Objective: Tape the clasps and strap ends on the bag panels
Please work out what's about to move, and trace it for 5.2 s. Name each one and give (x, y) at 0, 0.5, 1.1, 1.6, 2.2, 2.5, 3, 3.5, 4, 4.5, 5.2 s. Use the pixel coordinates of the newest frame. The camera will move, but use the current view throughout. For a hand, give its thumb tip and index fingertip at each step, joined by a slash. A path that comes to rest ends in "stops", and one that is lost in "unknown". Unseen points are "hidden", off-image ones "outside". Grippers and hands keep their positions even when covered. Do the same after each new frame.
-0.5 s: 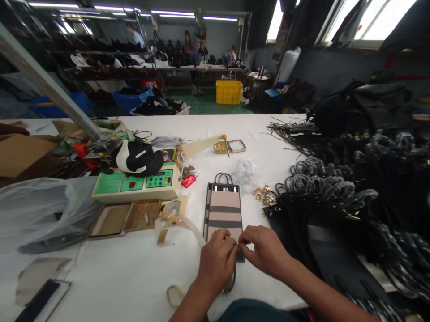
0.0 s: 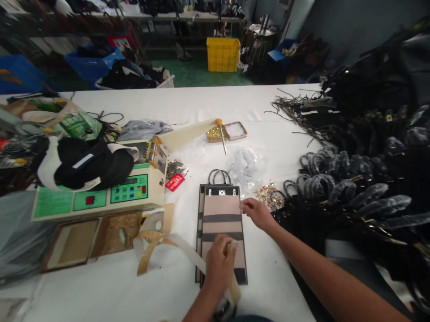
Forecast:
long beige tape strip: (188, 250) (191, 245) (194, 244) (192, 243) (196, 238) (196, 238) (199, 237) (189, 236) (210, 244) (191, 288) (210, 263)
beige and black striped bag panel: (223, 230) (223, 230) (223, 230) (223, 230) (223, 230) (223, 230) (223, 230) (223, 230) (223, 230) (199, 250) (191, 250)
left hand: (233, 244)/(235, 249) (226, 237)/(227, 237) (233, 239)/(233, 239) (230, 237)/(232, 242) (225, 237)/(227, 234) (228, 234)/(227, 230) (226, 235)/(226, 241) (214, 230)/(214, 233) (211, 221)/(210, 224) (183, 255)/(182, 259) (211, 235)/(207, 248)
right hand: (243, 206)/(242, 210) (236, 191)/(236, 192) (234, 231)/(232, 232) (236, 223)/(236, 228) (224, 190)/(224, 192) (227, 184)/(227, 186) (231, 232)/(232, 235) (211, 192)/(210, 194) (216, 185)/(215, 183) (245, 221)/(244, 222) (210, 241)/(208, 238)

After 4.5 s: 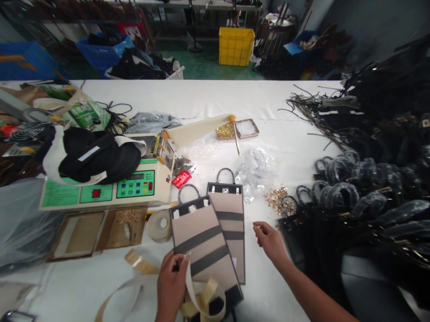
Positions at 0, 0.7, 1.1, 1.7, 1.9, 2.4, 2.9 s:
long beige tape strip: (195, 293) (218, 273) (225, 261) (229, 257) (230, 255) (225, 259) (223, 280)
left hand: (188, 257)/(186, 261) (219, 242)/(214, 254) (226, 246)/(224, 238) (224, 239)/(225, 247) (225, 238)/(225, 241) (219, 245)/(222, 245) (226, 260)/(226, 255)
right hand: (255, 226)/(253, 227) (220, 249)/(217, 245) (229, 237)/(226, 238) (232, 221)/(231, 224) (238, 193)/(238, 197) (239, 189)/(242, 186) (225, 254)/(229, 260)

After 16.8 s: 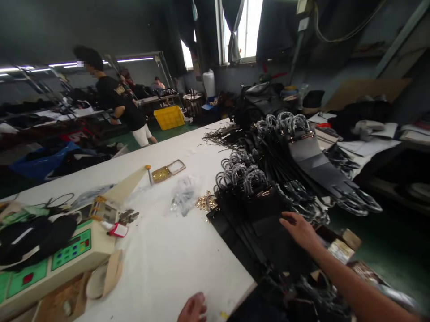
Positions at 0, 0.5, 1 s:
stack of black bag panels with handles: (265, 233) (273, 239) (265, 243)
left hand: (205, 286)/(205, 288) (228, 227)/(231, 234) (225, 219)/(230, 222)
right hand: (281, 219)/(281, 215) (281, 219)/(285, 215) (262, 214)/(267, 208)

